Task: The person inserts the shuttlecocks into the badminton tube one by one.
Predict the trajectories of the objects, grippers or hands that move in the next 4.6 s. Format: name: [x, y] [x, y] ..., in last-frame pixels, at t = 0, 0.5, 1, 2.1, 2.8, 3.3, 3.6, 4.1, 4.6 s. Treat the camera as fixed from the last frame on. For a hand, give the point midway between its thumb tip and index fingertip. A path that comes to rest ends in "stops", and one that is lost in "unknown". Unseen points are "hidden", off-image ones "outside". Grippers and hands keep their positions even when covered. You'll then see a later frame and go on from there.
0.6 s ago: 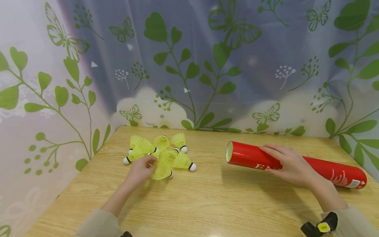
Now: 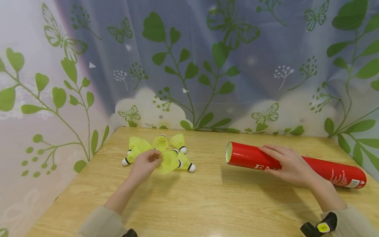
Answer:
yellow shuttlecock: [169, 163] [181, 158] [200, 152] [223, 153] [224, 154] [226, 153] [227, 153] [229, 152] hidden
left hand: [165, 156] [175, 150] [193, 146] [217, 147] [218, 148] [222, 150] [223, 151] [226, 150] [227, 151]

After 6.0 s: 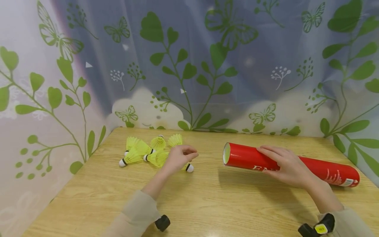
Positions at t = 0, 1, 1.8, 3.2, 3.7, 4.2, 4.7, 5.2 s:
yellow shuttlecock: [186, 167] [186, 167] [183, 166] [210, 153] [220, 154] [225, 155] stops
left hand: [198, 152] [175, 158] [178, 160] [201, 150] [212, 151] [222, 154] [223, 153] [228, 154]

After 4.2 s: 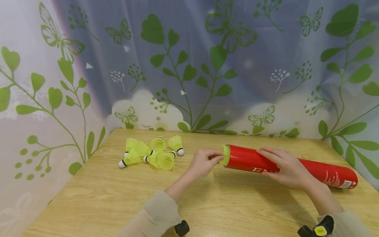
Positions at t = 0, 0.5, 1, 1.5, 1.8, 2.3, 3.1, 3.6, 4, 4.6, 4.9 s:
left hand: [222, 155] [223, 155] [227, 155] [230, 156] [230, 156] [230, 155] [208, 150] [183, 150] [170, 153] stops

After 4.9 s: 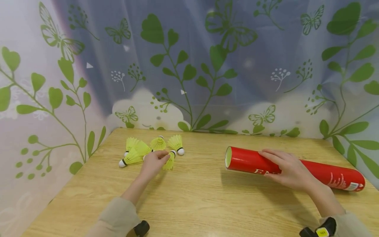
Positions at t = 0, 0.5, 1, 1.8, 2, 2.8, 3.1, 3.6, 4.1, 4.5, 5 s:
yellow shuttlecock: [169, 161] [169, 163] [173, 163] [190, 154] [196, 154] [214, 154] [221, 156] [227, 157] stops
left hand: [171, 153] [170, 155] [173, 157] [186, 150] [191, 150] [208, 151] [215, 153] [224, 154] stops

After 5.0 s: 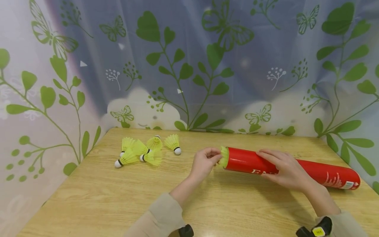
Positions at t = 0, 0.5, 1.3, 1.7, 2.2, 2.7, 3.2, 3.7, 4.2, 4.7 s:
left hand: [220, 153] [224, 155] [227, 157] [228, 156] [224, 156] [204, 154] [181, 151] [160, 147] [156, 148] [157, 150]

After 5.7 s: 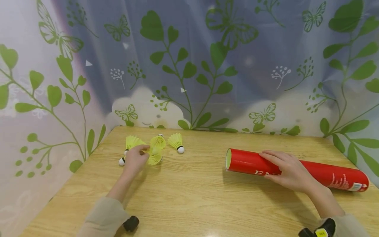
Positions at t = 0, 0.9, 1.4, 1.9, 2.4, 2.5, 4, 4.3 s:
yellow shuttlecock: [155, 155] [182, 155] [197, 157] [210, 157] [221, 154] [222, 154] [226, 157] [228, 157]
left hand: [150, 149] [176, 148] [191, 149] [203, 148] [213, 147] [215, 147] [221, 153] [223, 153]

